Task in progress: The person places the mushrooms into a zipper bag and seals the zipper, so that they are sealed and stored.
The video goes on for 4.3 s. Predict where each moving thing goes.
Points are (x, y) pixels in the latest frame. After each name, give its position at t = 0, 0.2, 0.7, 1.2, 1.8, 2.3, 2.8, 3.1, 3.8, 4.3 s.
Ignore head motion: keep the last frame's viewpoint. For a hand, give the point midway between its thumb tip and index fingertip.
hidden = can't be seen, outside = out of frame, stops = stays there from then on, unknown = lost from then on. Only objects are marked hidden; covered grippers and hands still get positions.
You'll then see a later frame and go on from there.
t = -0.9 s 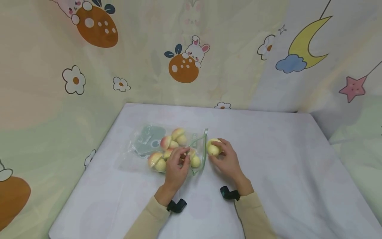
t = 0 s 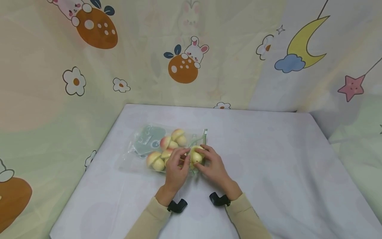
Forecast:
left hand: (191, 154) (192, 154) (193, 155) (193, 155) (196, 157) (198, 157) (194, 130) (203, 128) (202, 129) (198, 121)
right hand: (196, 158) (195, 160) (195, 163) (199, 158) (217, 142) (211, 132) (207, 132) (207, 132) (204, 135) (203, 151)

